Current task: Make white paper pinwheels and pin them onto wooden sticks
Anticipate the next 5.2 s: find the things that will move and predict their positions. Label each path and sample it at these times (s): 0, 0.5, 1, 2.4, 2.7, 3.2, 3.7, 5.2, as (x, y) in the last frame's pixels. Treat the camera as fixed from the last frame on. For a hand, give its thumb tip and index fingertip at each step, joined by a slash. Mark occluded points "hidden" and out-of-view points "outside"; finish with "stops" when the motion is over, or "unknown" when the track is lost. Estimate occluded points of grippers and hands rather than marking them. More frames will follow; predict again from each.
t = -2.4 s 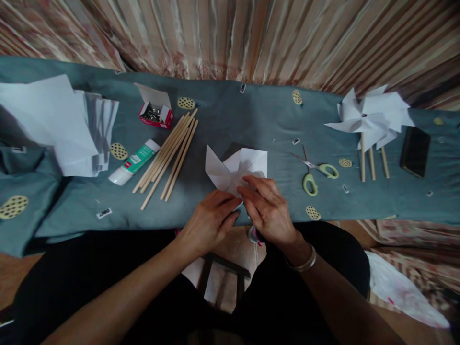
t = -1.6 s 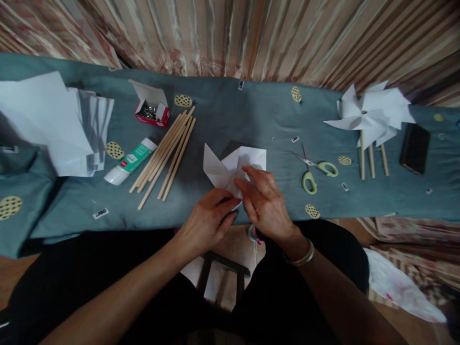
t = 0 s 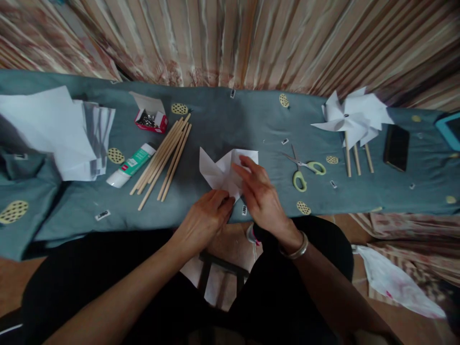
left hand: (230, 207)/(233, 205) (213, 199)/(223, 193) (233, 204)/(236, 197) (213, 208)/(217, 207) (213, 207)/(216, 206) (218, 211)/(228, 198) (220, 209)/(229, 198) (220, 207)/(229, 198)
right hand: (247, 183)/(232, 166) (258, 163)/(251, 153) (269, 177)/(264, 168) (247, 199)/(239, 192) (252, 196)/(240, 189) (236, 190)/(231, 190) (228, 185)/(227, 185) (230, 187)/(221, 188)

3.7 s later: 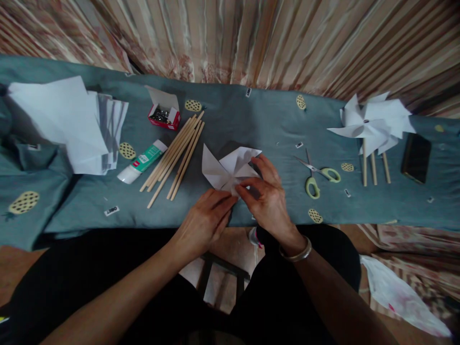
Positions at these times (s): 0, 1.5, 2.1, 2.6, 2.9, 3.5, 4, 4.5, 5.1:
left hand: (230, 211)/(240, 200) (230, 209)/(240, 200) (230, 209)/(240, 200) (229, 209)/(240, 201) (224, 207)/(233, 198) (203, 190)/(210, 184) (203, 185)/(209, 180) (205, 180)/(209, 175) (201, 175)/(202, 167)
right hand: (240, 186)/(237, 187) (241, 190)/(231, 189) (239, 189)/(229, 183) (240, 191)/(226, 178) (242, 189)/(226, 177) (240, 189)/(226, 180) (248, 186)/(230, 179) (242, 188)/(225, 180) (263, 179)/(254, 162)

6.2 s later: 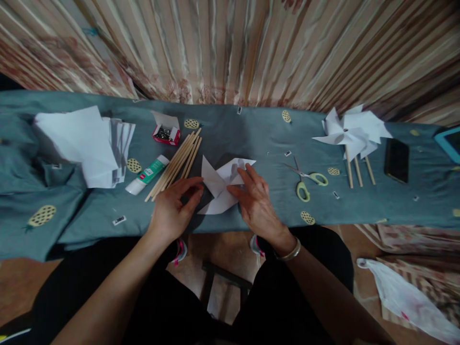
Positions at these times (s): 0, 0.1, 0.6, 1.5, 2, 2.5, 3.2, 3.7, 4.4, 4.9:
white paper pinwheel without a stick: (226, 186) (228, 185) (229, 184) (234, 182) (236, 192) (235, 195) (233, 202) (230, 203) (231, 201) (218, 181)
left hand: (203, 190)/(204, 181) (202, 191)/(204, 181) (208, 196)/(202, 170) (221, 192)/(206, 165) (232, 197)/(215, 161) (237, 202)/(232, 193) (236, 201)/(233, 195) (232, 204)/(232, 195) (236, 201)/(231, 197) (219, 186)/(216, 179)
right hand: (241, 197)/(226, 191) (245, 196)/(229, 187) (246, 187)/(249, 169) (257, 189)/(258, 168) (245, 203)/(244, 175) (251, 196)/(253, 172) (156, 129)/(147, 128) (161, 133)/(149, 127) (161, 121)/(158, 108) (274, 175)/(275, 166)

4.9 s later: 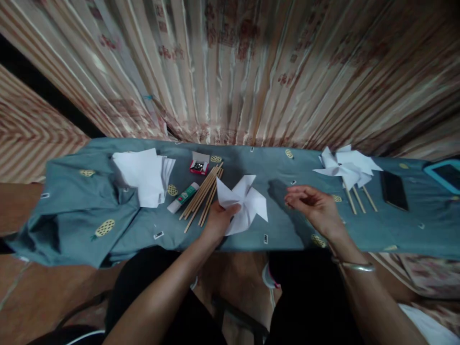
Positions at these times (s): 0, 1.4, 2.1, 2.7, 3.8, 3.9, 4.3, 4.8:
white paper pinwheel without a stick: (242, 203) (238, 199) (243, 201) (249, 203) (261, 214) stops
left hand: (244, 206)/(240, 202) (240, 200)/(233, 195) (247, 203)/(238, 197) (251, 205)/(245, 199) (263, 218)/(259, 212) stops
right hand: (286, 200)/(286, 192) (284, 217)/(276, 216) (285, 216)/(279, 216) (287, 215)/(281, 212) (271, 219)/(267, 220) stops

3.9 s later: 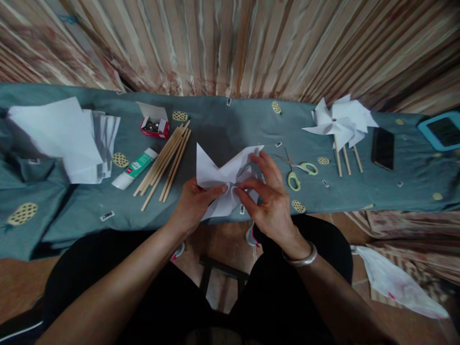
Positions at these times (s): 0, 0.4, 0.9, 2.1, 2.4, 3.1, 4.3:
white paper pinwheel without a stick: (229, 185) (229, 183) (230, 181) (215, 167) (215, 168) (221, 172) (227, 177)
small metal thumbtack: (234, 187) (233, 185) (234, 184) (262, 179) (261, 181) hidden (229, 180)
left hand: (230, 189)/(228, 181) (234, 189)/(228, 179) (234, 187)/(227, 179) (217, 172)/(207, 158) (217, 173)/(210, 161) (222, 176)/(215, 169) (232, 183)/(225, 176)
right hand: (242, 189)/(238, 191) (241, 187)/(237, 190) (241, 188)/(235, 190) (267, 179)/(260, 177) (264, 182)/(258, 181) (265, 185)/(261, 182) (238, 184)/(230, 184)

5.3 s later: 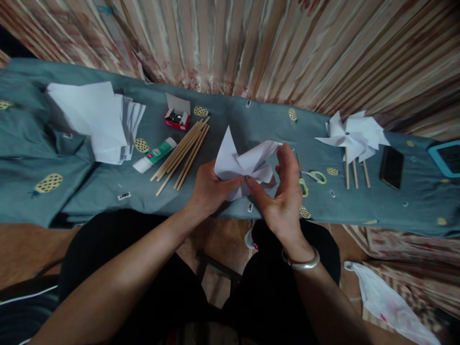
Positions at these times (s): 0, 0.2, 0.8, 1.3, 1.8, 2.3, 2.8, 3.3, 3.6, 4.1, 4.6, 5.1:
white paper pinwheel without a stick: (244, 173) (245, 174) (245, 176) (246, 176) (245, 174) (246, 174) (246, 173) (242, 172) (241, 167) (236, 162) (233, 164) (232, 166)
left hand: (246, 178)/(242, 169) (246, 179)/(244, 168) (245, 180)/(241, 175) (245, 179)/(242, 173) (246, 177)/(241, 169) (249, 179)/(242, 173) (249, 178)/(243, 171) (247, 179)/(242, 172) (240, 170)/(235, 162) (235, 165)/(230, 161) (233, 166)/(227, 158) (232, 168)/(226, 161)
right hand: (250, 182)/(283, 144) (250, 183)/(292, 145) (249, 182)/(284, 148) (248, 182)/(285, 148) (248, 179)/(281, 148) (249, 180)/(270, 151) (253, 182)/(257, 158) (251, 185)/(241, 177) (254, 182)/(245, 169) (267, 189)/(257, 184) (254, 194)/(243, 191) (254, 188)/(244, 183)

